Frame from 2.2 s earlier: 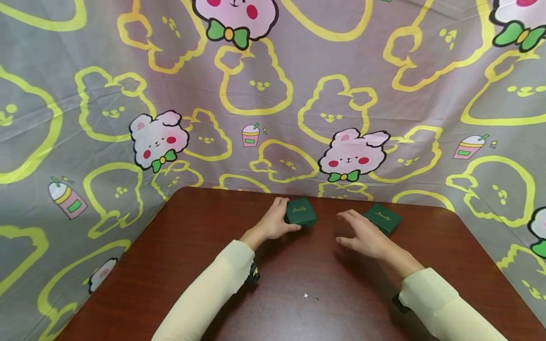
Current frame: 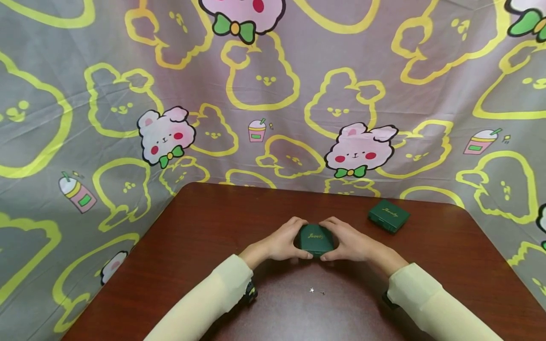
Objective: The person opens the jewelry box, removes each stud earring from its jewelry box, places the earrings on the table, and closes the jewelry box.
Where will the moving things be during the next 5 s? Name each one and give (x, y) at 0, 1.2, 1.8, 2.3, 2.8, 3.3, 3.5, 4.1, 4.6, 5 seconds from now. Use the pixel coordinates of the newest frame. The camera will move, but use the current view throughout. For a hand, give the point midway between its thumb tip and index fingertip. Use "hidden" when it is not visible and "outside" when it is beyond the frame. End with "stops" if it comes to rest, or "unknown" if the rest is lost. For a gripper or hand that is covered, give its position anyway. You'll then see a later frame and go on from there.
left hand: (311, 240) (305, 247) (305, 247) (306, 250) stops

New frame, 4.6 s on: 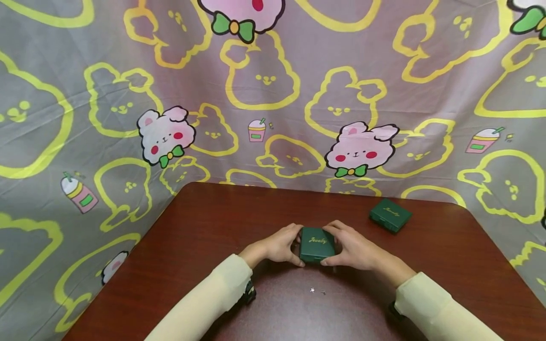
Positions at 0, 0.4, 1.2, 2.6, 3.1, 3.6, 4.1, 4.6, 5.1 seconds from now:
green box lid with gold lettering: (317, 243) (317, 244) (315, 244) (325, 232) (334, 227) (343, 223) (350, 222) stops
right hand: (320, 246) (319, 247) (318, 246) (330, 234) (339, 230) (349, 226) (355, 224) stops

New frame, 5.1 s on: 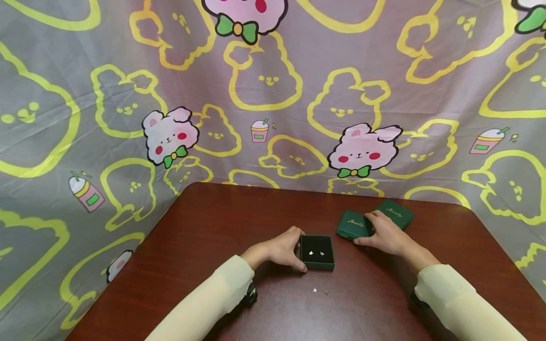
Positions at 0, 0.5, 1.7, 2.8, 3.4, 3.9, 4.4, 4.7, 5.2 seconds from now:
right hand: (359, 228) (360, 229) (352, 232) (333, 245) (327, 249) (323, 254) stops

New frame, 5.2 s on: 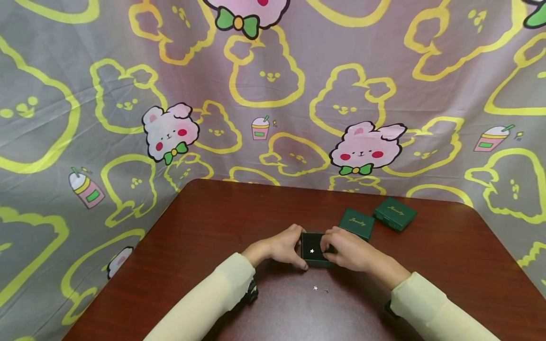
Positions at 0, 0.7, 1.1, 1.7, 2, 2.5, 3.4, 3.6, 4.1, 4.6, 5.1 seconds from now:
small star stud earring: (323, 252) (323, 251) (324, 249) (326, 249) (325, 248) (328, 247) (329, 252) (327, 254) (324, 265) (325, 277) (325, 281)
right hand: (324, 256) (325, 254) (325, 252) (327, 251) (326, 251) (328, 249) (330, 254) (328, 258) (325, 269) (325, 279) (324, 284)

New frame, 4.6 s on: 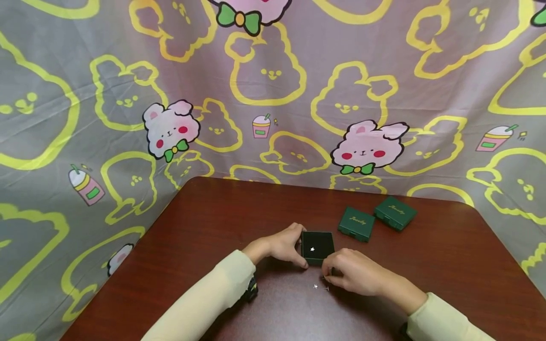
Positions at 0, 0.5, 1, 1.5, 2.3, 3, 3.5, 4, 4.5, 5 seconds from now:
right hand: (325, 280) (324, 285) (326, 278) (324, 259) (319, 249) (313, 253) stops

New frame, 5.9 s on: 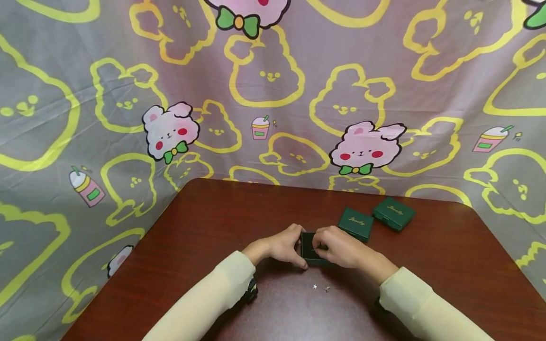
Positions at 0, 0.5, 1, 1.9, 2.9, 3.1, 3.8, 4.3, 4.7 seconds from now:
small star stud earring: (315, 249) (317, 247) (320, 248) (326, 251) (326, 273) (325, 277) stops
right hand: (315, 253) (318, 251) (321, 251) (327, 255) (327, 276) (327, 280) (328, 277) (334, 253) (337, 243)

